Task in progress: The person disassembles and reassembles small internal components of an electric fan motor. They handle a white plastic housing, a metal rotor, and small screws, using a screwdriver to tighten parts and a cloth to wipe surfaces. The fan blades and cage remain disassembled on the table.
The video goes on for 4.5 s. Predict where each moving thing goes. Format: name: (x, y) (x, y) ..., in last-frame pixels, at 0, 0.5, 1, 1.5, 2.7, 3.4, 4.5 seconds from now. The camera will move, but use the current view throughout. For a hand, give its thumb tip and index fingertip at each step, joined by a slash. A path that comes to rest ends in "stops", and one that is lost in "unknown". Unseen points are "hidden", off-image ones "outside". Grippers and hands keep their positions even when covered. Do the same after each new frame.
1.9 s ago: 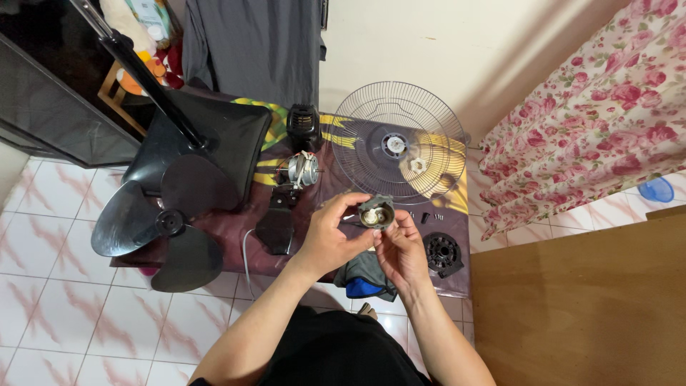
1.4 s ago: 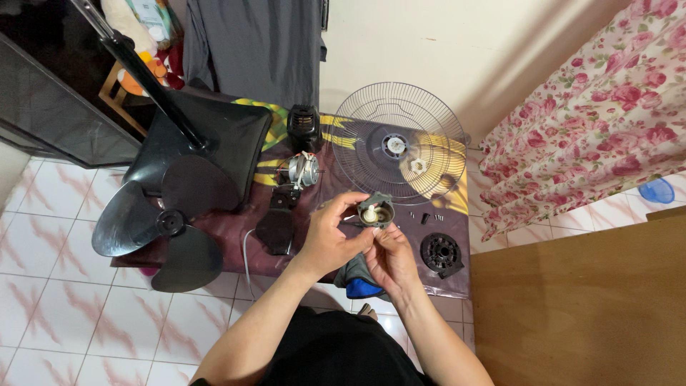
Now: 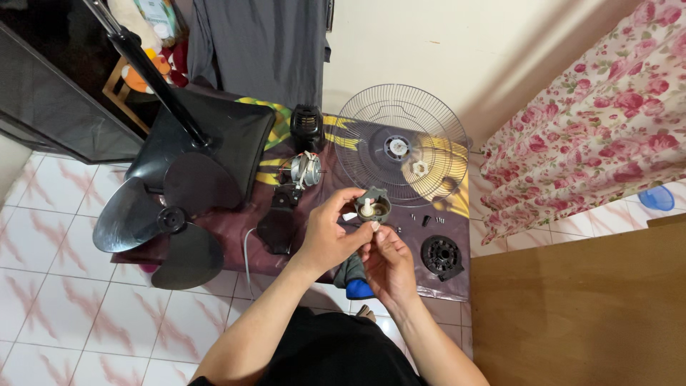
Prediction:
gray metal gearbox housing: (372, 206) (376, 210) (379, 219) (384, 235) (330, 228) (326, 219) (330, 223)
gray and blue cloth: (356, 280) (356, 280) (356, 280) (356, 280) (364, 268) (364, 269) (374, 275)
left hand: (374, 225)/(364, 193) (377, 229)/(369, 197) (374, 236)/(371, 205) (372, 248)/(381, 219) (331, 239)/(328, 215) (333, 227)/(322, 216) (357, 270)/(355, 264)
right hand: (383, 232)/(374, 232) (389, 224)/(382, 222) (391, 232)/(383, 237) (379, 240)/(375, 229) (370, 273)/(370, 268) (373, 267)/(369, 264) (390, 272)/(386, 268)

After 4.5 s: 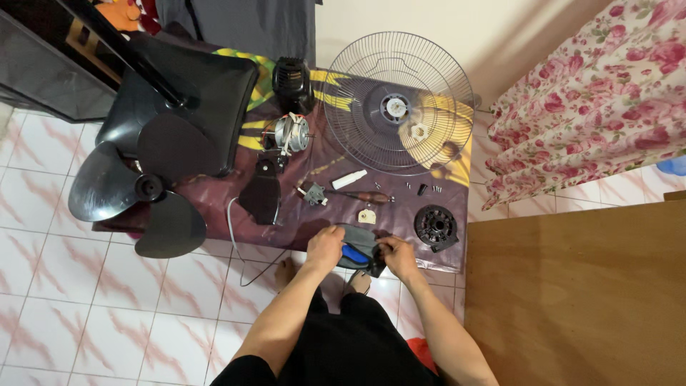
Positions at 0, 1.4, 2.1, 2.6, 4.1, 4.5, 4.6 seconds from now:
white plastic gearbox cover: (367, 217) (370, 219) (357, 226) (358, 226) (350, 230) (358, 217) (360, 212)
left hand: (343, 243)/(341, 237) (369, 232)/(372, 205) (354, 239)/(358, 214) (350, 232)/(350, 234) (335, 238)/(320, 212) (321, 192)/(301, 207) (324, 185)/(296, 204)
right hand: (380, 244)/(376, 240) (374, 232)/(376, 208) (377, 233)/(376, 221) (365, 231)/(367, 222) (352, 241)/(353, 225) (359, 228)/(360, 212) (360, 224)/(362, 206)

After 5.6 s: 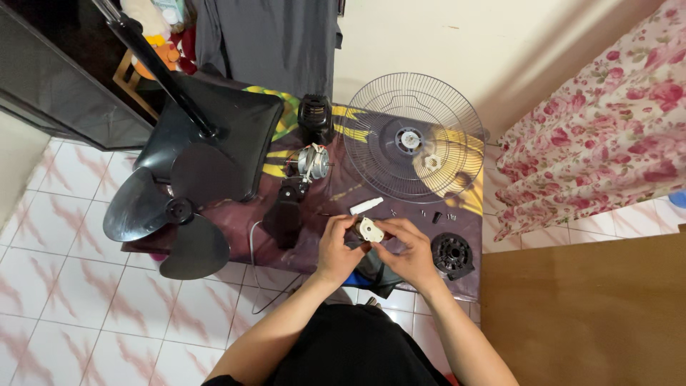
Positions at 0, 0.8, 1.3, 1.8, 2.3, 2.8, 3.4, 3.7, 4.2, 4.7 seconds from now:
gray metal gearbox housing: (357, 233) (354, 236) (356, 235) (376, 219) (379, 219) (382, 212) (379, 218) (366, 231) (365, 225) (368, 221)
left hand: (370, 242)/(353, 218) (368, 246)/(353, 220) (369, 245)/(352, 221) (363, 226)/(366, 217) (368, 223)/(367, 217) (369, 222)/(371, 209) (372, 233)/(368, 216) (371, 252)/(381, 207) (370, 238)/(378, 219) (374, 224)/(377, 218)
right hand: (374, 245)/(376, 223) (367, 247)/(370, 225) (370, 249)/(379, 220) (384, 240)/(394, 208) (390, 232)/(395, 211) (396, 224)/(396, 212) (393, 227)/(398, 218) (390, 230)/(398, 224) (388, 226)/(387, 223) (379, 215)/(375, 219)

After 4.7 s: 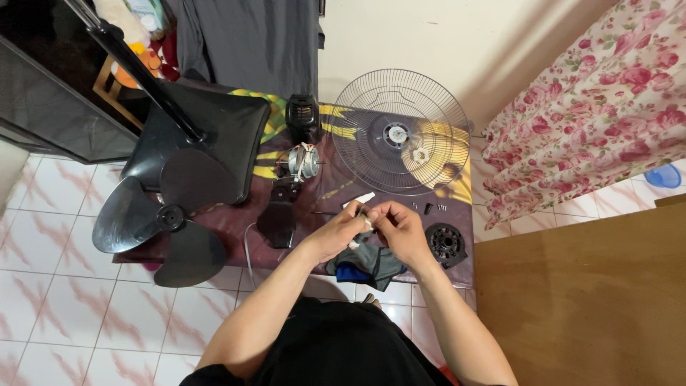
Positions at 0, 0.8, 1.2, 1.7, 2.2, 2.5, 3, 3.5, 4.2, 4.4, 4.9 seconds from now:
white plastic gearbox cover: (367, 222) (369, 217) (371, 221) (371, 221) (373, 223) (374, 223) (377, 222) (381, 226) stops
left hand: (370, 221)/(372, 216) (367, 219)/(370, 210) (367, 222)/(374, 214) (373, 231)/(368, 201) (374, 237)/(371, 201) (377, 237)/(372, 204) (379, 241)/(376, 204) (384, 245)/(380, 207) (380, 248)/(380, 211) (382, 251)/(382, 212) (376, 259)/(376, 211)
right hand: (374, 212)/(370, 217) (377, 231)/(375, 208) (369, 240)/(374, 211) (380, 229)/(379, 217) (383, 228)/(384, 220) (381, 226)/(386, 224) (387, 227)/(391, 225) (397, 227)/(387, 216) (401, 228)/(388, 219) (394, 222)/(390, 217) (390, 227)/(390, 218)

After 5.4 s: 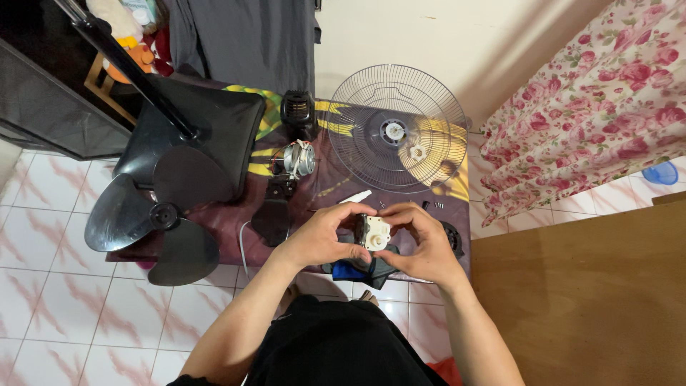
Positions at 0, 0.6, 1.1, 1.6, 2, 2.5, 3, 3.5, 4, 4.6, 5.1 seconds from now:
gray metal gearbox housing: (362, 231) (367, 231) (378, 218) (382, 212) (380, 212) (369, 225) (366, 235) (372, 216) (366, 219) (356, 203) (333, 188)
white plastic gearbox cover: (376, 233) (383, 235) (417, 217) (421, 214) (418, 218) (383, 234) (377, 238) (378, 226) (366, 225) (355, 211) (336, 195)
gray and blue cloth: (364, 269) (364, 269) (364, 269) (364, 269) (364, 269) (364, 269) (364, 269) (364, 269) (364, 269) (364, 269) (353, 258)
left hand: (369, 262)/(375, 214) (369, 259)/(377, 213) (374, 245)/(379, 197) (379, 239)/(383, 188) (378, 240)/(382, 191) (369, 251)/(375, 204) (369, 260)/(374, 212) (368, 232)/(364, 206) (358, 222)/(364, 212) (354, 220)/(353, 200) (334, 203)/(333, 188)
right hand: (378, 254)/(384, 224) (380, 256)/(390, 225) (415, 241)/(425, 202) (420, 237)/(430, 199) (414, 243)/(428, 202) (378, 254)/(390, 219) (373, 260)/(376, 229) (371, 240)/(383, 222) (371, 237)/(374, 225) (377, 230)/(376, 220) (367, 256)/(370, 252)

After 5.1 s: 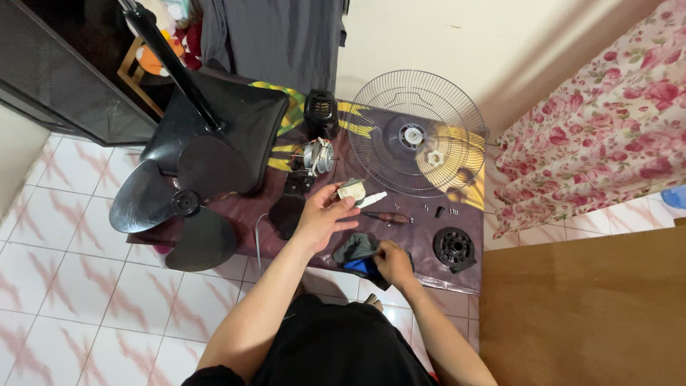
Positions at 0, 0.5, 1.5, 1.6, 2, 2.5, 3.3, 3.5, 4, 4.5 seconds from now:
gray metal gearbox housing: (349, 186) (362, 200) (352, 217) (357, 221) (369, 224) (367, 217) stops
white plastic gearbox cover: (352, 193) (363, 206) (356, 220) (360, 225) (371, 228) (367, 223) stops
gray and blue cloth: (363, 256) (364, 242) (363, 244) (365, 247) stops
left hand: (349, 200)/(348, 186) (359, 212)/(359, 200) (359, 229)/(353, 210) (363, 234)/(358, 215) (371, 234)/(370, 217) (369, 230)/(364, 212) stops
right hand: (376, 256)/(379, 253) (367, 224)/(374, 217) (373, 258)/(369, 249) (375, 260)/(372, 253) (384, 260)/(380, 247) (396, 246)/(394, 242) (407, 236)/(403, 225) (398, 241)/(394, 221) (405, 244)/(401, 230) (404, 244)/(401, 228)

